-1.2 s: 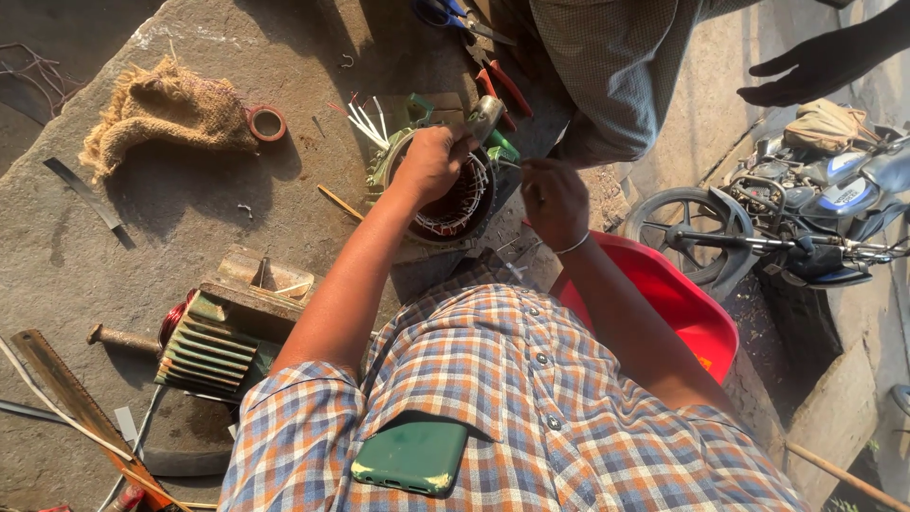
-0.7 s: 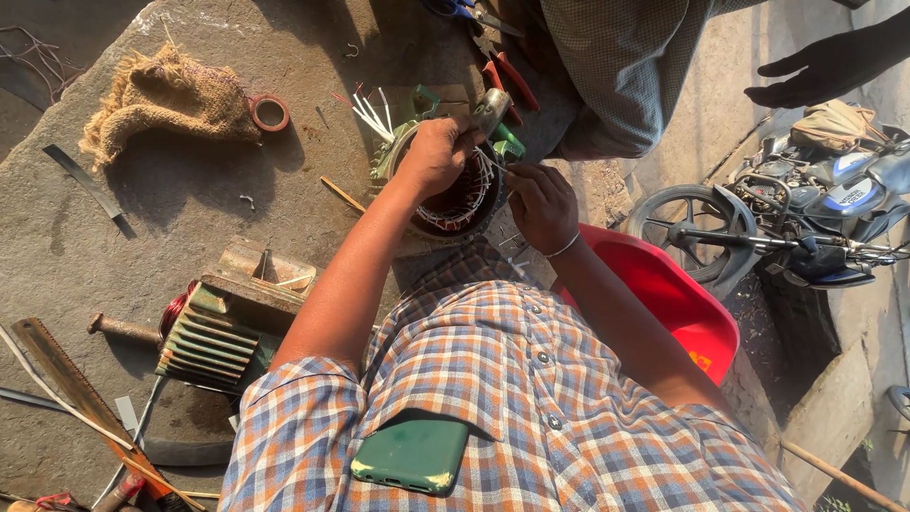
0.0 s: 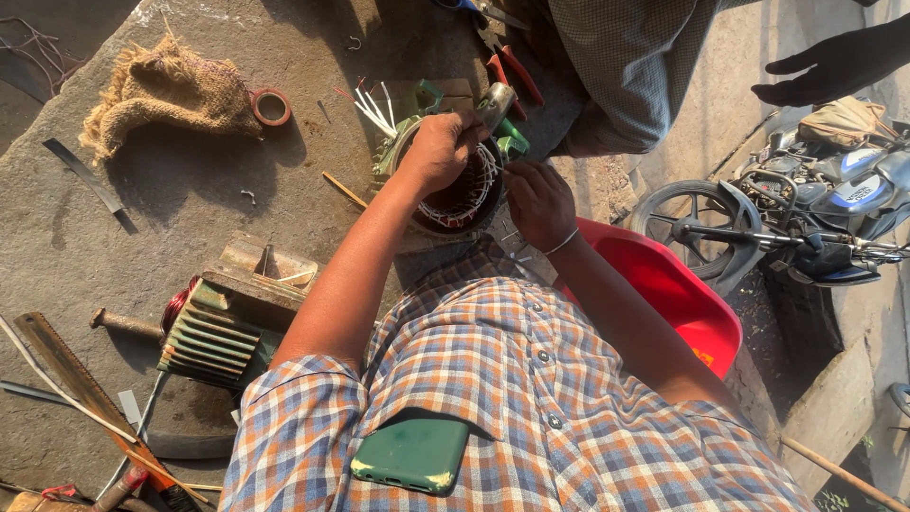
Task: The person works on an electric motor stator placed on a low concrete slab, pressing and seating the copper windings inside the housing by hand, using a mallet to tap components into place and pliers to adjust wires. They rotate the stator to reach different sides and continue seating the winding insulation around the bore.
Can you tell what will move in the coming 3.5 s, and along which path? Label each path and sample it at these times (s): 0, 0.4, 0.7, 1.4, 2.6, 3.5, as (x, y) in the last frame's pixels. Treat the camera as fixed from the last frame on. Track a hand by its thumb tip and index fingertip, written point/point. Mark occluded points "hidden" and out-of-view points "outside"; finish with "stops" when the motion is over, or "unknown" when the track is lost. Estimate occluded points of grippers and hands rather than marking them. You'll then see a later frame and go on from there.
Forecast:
white binding thread: (498, 168) (499, 166) (498, 166) (495, 170) (489, 156) (477, 145)
left hand: (482, 134)/(485, 125) (483, 135)/(486, 123) (482, 135)/(485, 126) (485, 135)/(486, 128) (479, 128)/(480, 117) (431, 158)/(430, 158)
right hand: (509, 186)/(507, 174) (518, 163)/(515, 159) (513, 153)/(516, 153) (510, 173)/(512, 167) (495, 164)/(504, 151) (497, 137)/(493, 134)

